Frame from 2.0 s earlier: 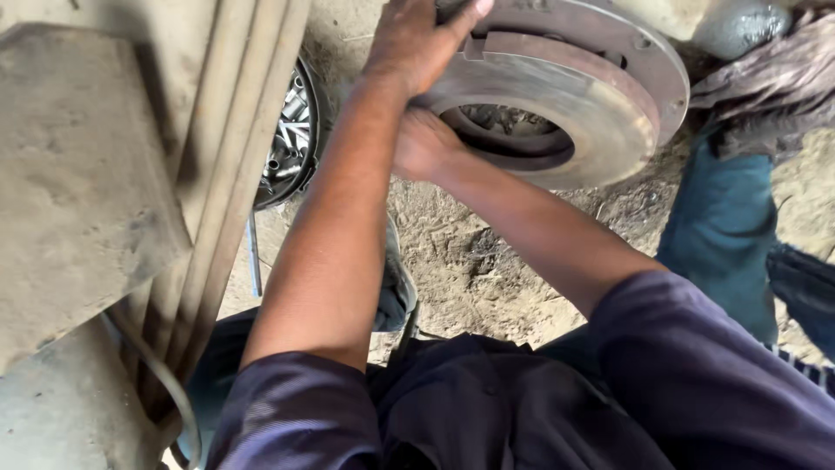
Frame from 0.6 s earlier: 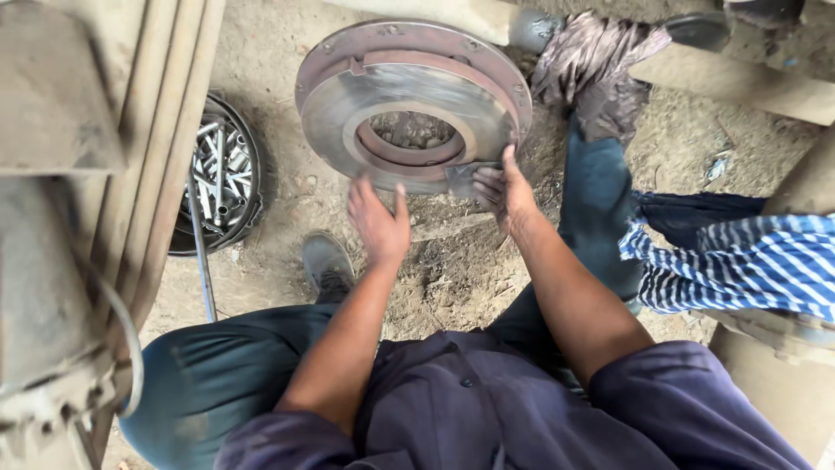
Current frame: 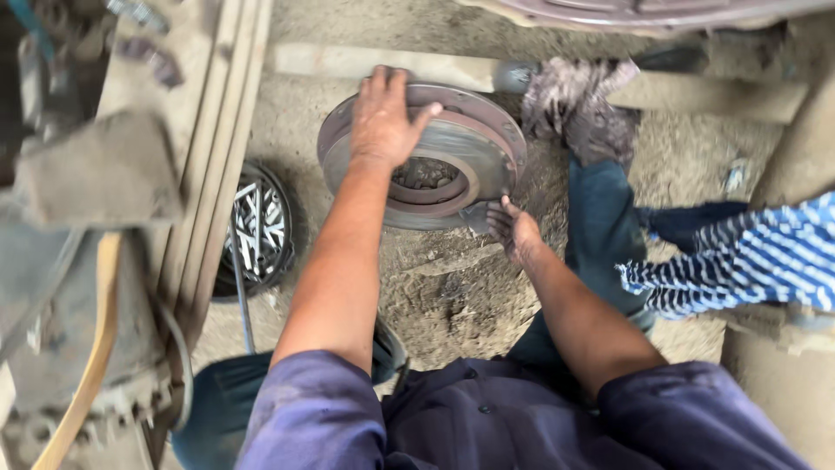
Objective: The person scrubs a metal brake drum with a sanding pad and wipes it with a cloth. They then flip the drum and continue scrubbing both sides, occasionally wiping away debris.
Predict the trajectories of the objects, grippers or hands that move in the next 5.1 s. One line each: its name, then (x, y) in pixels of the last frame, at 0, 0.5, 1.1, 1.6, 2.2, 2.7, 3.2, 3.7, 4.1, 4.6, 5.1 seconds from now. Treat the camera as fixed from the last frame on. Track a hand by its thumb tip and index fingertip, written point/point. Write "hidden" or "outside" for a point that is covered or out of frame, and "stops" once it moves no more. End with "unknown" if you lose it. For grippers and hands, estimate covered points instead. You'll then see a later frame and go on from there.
round metal brake drum: (421, 157) (439, 188) (481, 211) (443, 195) (423, 199) (430, 215) (384, 244) (373, 237) (366, 238) (362, 229) (372, 215)
dark gray sanding pad: (481, 218) (496, 215) (503, 183) (498, 154) (446, 219) (440, 222) (372, 264) (346, 174) hidden hidden hidden
left hand: (441, 108)/(401, 67) (429, 140)/(400, 122) (456, 218)/(442, 207) (397, 182)/(379, 179) (378, 181)/(362, 170) (385, 218)/(368, 210) (299, 256)/(310, 247) (296, 254)/(292, 248) (276, 252)/(287, 244) (288, 244)/(295, 238) (301, 245)/(298, 243)
right hand: (506, 200)/(489, 208) (504, 208)/(500, 210) (501, 193)/(496, 191) (522, 166)/(522, 163) (431, 248)/(441, 246) (424, 237)/(431, 193) (346, 320)/(338, 267) (312, 180)/(321, 146) (317, 242)/(314, 203) (328, 232)/(328, 194) (357, 204)/(355, 186)

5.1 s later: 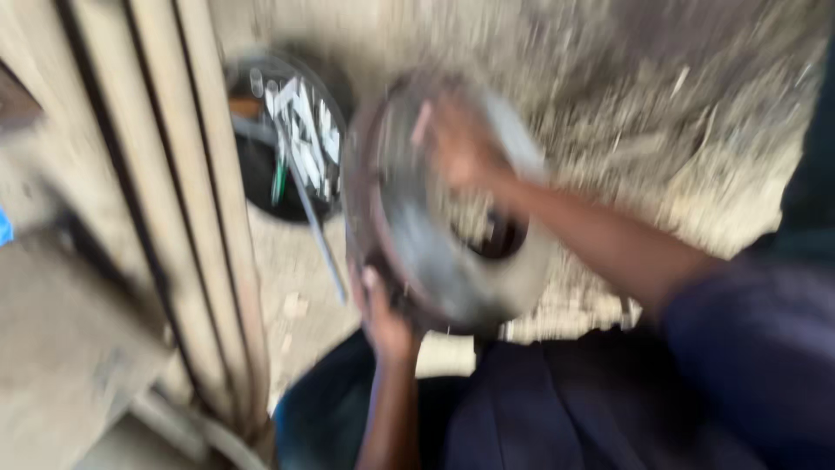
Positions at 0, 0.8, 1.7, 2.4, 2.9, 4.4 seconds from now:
round metal brake drum: (446, 206) (445, 223) (453, 238) (449, 236) (450, 242) (431, 227)
dark gray sanding pad: hidden (396, 160) hidden hidden (479, 154) (388, 167)
left hand: (363, 279)/(358, 255) (367, 278)/(348, 257) (371, 283)/(351, 255) (370, 281)/(349, 250) (364, 276)/(348, 251) (359, 274)/(341, 250)
right hand: (423, 170)/(416, 141) (388, 184)/(379, 156) (443, 158)/(437, 138) (437, 163)/(435, 138) (458, 158)/(469, 130) (398, 167)/(385, 157)

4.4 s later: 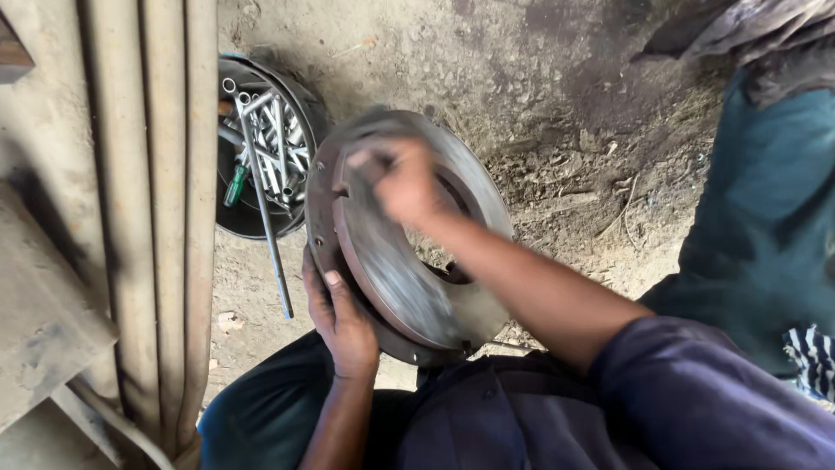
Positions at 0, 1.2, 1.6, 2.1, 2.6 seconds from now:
round metal brake drum: (411, 238) (415, 241) (421, 262) (409, 252) (402, 245)
dark gray sanding pad: (374, 167) (509, 295) (481, 341) (437, 321) (399, 292)
left hand: (330, 276)/(313, 248) (349, 235)/(327, 204) (352, 226)/(337, 195) (342, 222)/(327, 194) (319, 224)/(307, 203)
right hand: (385, 169)/(372, 156) (497, 300)/(493, 273) (498, 338)/(481, 308) (438, 341)/(424, 316) (406, 319)/(389, 284)

